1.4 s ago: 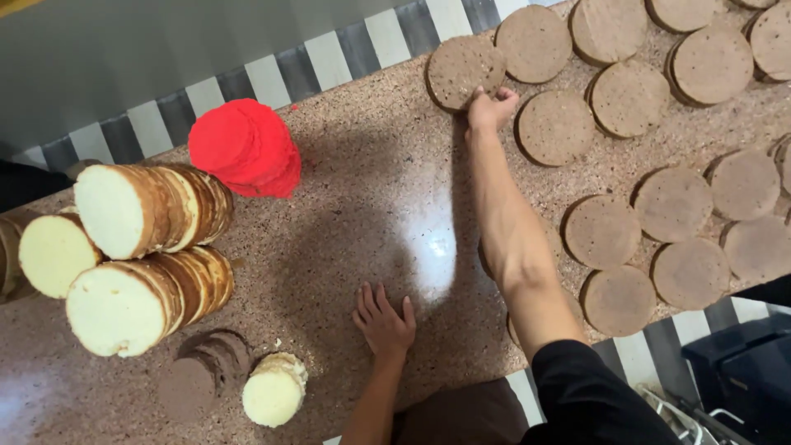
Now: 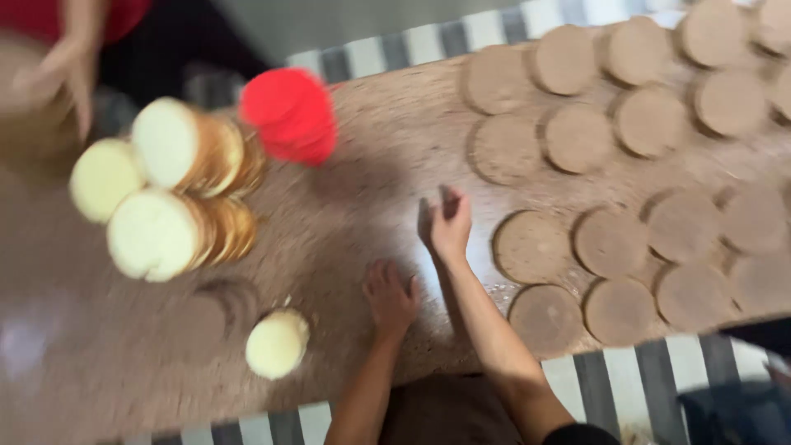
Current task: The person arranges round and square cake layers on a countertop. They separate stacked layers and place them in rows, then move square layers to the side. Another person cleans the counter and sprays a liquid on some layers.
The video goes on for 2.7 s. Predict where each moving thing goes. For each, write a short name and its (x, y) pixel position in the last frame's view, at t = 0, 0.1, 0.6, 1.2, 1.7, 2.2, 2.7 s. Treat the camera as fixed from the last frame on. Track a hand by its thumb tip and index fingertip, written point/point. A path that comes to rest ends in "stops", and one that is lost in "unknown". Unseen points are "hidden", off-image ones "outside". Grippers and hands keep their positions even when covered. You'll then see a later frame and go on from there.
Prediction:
stack of small pale yellow cake layers: (276, 345) (276, 345) (276, 345) (249, 358) (189, 348) (117, 361) (111, 338)
left hand: (408, 279)/(381, 262) (412, 276)/(384, 257) (266, 347)/(225, 362) (251, 358)/(246, 339) (179, 350)/(174, 339) (140, 357)/(93, 362) (313, 331)/(279, 296)
right hand: (435, 204)/(454, 190) (402, 238)/(415, 215) (366, 265)/(375, 233) (244, 353)/(262, 328) (267, 332)/(275, 313) (321, 302)/(323, 291) (404, 305)/(411, 297)

